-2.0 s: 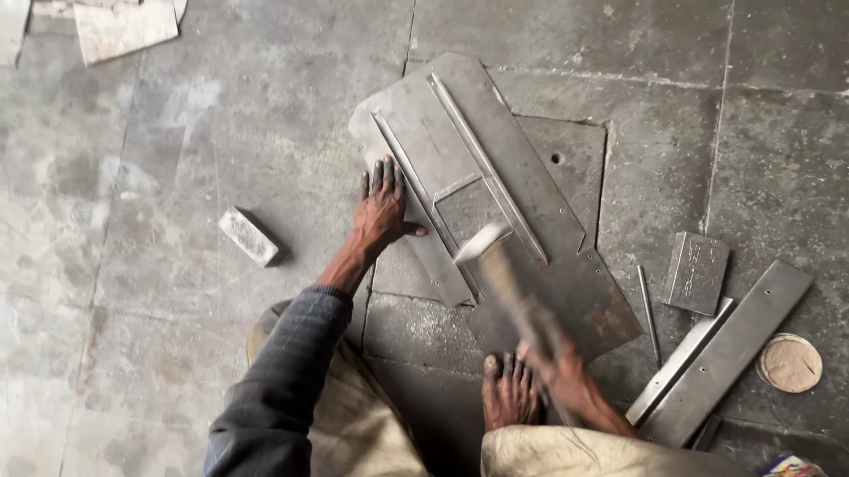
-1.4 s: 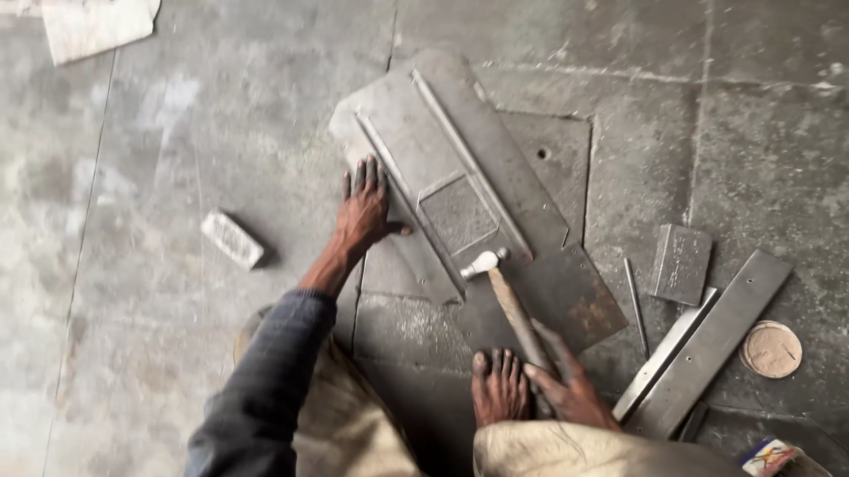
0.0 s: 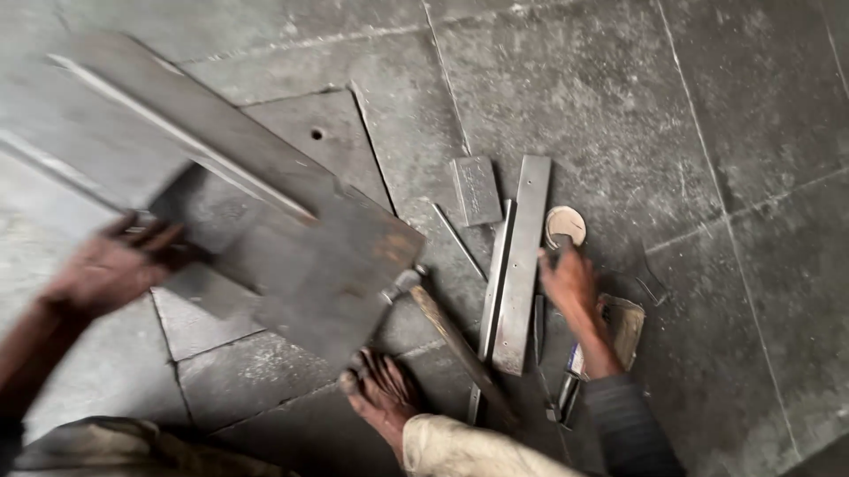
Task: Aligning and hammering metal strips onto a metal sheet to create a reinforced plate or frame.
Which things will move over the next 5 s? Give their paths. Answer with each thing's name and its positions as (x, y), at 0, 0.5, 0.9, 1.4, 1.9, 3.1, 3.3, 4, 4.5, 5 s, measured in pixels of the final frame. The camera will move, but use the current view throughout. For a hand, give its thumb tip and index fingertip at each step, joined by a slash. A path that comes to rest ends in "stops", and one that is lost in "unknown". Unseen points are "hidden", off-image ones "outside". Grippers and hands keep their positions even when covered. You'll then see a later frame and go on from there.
large metal sheet with square cutout: (225, 212) (62, 109) outside stops
ball-peen hammer with wooden handle: (451, 338) (451, 338) (451, 338) (451, 338) (421, 299) (156, 235) (117, 207) (199, 290) (195, 309) (196, 316)
long angled metal strip: (523, 262) (589, 264) (252, 238) (190, 243) (206, 251) (11, 359) (5, 359) (19, 363) (17, 376) outside
left hand: (131, 249)/(160, 228) (67, 172)/(72, 173) (269, 249)/(271, 208) (218, 215)/(203, 240) (224, 253)/(216, 245) (98, 323)/(52, 303) (101, 324)/(53, 304) (153, 404)/(118, 393) (146, 404)/(121, 397) (144, 408)/(108, 404)
right hand: (536, 251)/(557, 239) (576, 259)/(598, 256) (324, 221)/(335, 205) (435, 337)/(460, 297) (414, 306)/(434, 277) (215, 252)/(228, 228) (184, 256)/(202, 241) (266, 297)/(271, 274) (268, 326)/(270, 301) (247, 345)/(248, 318)

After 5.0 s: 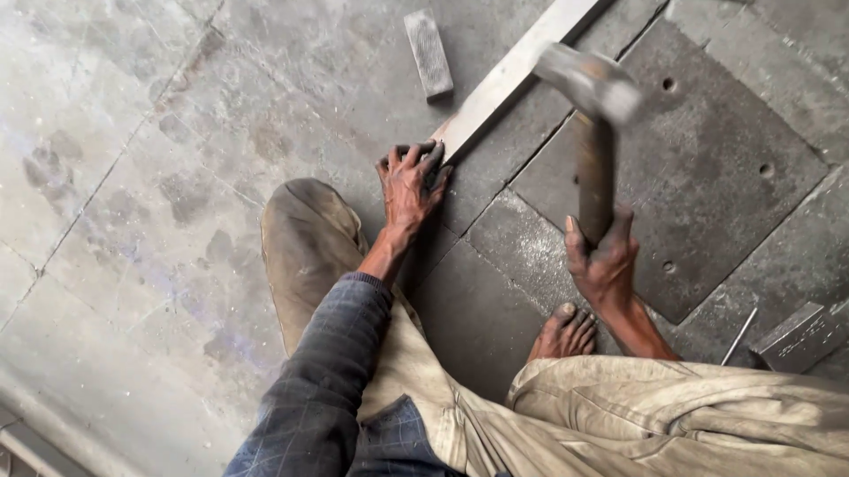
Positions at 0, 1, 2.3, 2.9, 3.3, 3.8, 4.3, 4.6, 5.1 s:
ball-peen hammer with wooden handle: (594, 172) (632, 336) (608, 367) (808, 136) (783, 126) (730, 283) (663, 278) (738, 303) (720, 290)
long angled metal strip: (504, 80) (551, 120) (628, 142) (623, 165) (631, 160) (674, 98) (682, 113) (681, 118) (704, 111)
left hand: (448, 173)/(442, 146) (474, 96)/(473, 85) (625, 146)/(657, 58) (608, 165)/(680, 71) (615, 166)/(685, 69) (622, 168)/(678, 86) (610, 192)/(686, 104) (602, 214)/(673, 133) (626, 227)/(685, 131)
right hand: (565, 223)/(587, 209) (582, 440)/(609, 418) (584, 381)/(617, 381) (771, 154)/(822, 126) (759, 146)/(789, 127) (716, 291)/(745, 270) (656, 302)/(679, 288) (724, 316)/(758, 297) (709, 305)/(739, 284)

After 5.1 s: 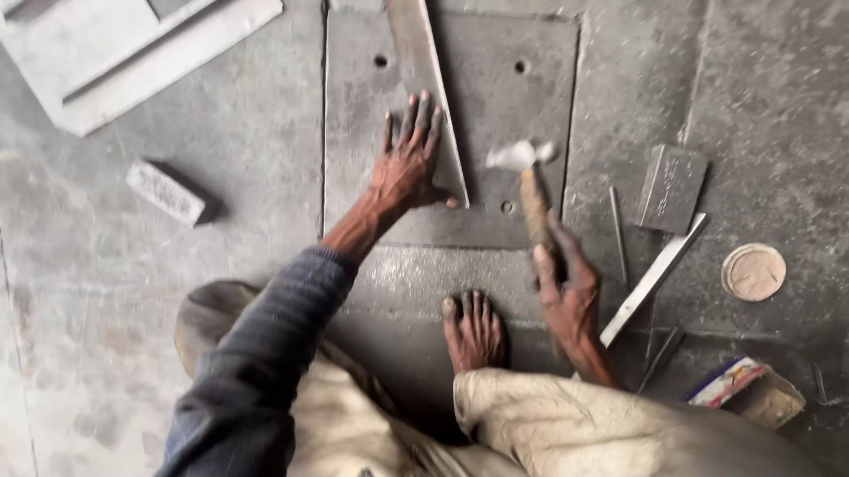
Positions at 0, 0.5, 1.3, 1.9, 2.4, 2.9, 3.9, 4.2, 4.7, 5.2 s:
large metal sheet with square cutout: (159, 37) (159, 37) (159, 37) (159, 37) outside outside (346, 98) (360, 82) (341, 94) (272, 37)
ball-peen hammer with wooden handle: (543, 228) (521, 238) (507, 242) (570, 249) stops
long angled metal strip: (427, 86) (433, 89) (418, 96) (430, 132) (421, 100) (480, 113) (354, 205) (365, 260) stops
narrow metal block: (168, 192) (168, 192) (168, 192) (171, 221) (44, 237) stops
wide dark metal block: (671, 189) (671, 189) (671, 189) (671, 189) (671, 189) (671, 189) (671, 189) (671, 189) (691, 180) (454, 133)
left hand: (453, 213)/(433, 107) (454, 220)/(438, 115) (444, 229)/(429, 129) (198, 213)/(172, 188) (189, 40)/(170, 21) outside/(168, 3) (358, 199)/(371, 174) (392, 201)/(379, 155) (391, 213)/(380, 123) (359, 166)/(330, 72)
right hand: (537, 251)/(548, 217) (522, 263)/(529, 231) (509, 261)/(512, 232) (471, 178)/(489, 140) (442, 151)/(450, 131) (491, 171)/(504, 155) (418, 176)/(407, 168) (533, 184)/(554, 166) (691, 192)/(690, 181) (442, 146)/(471, 122)

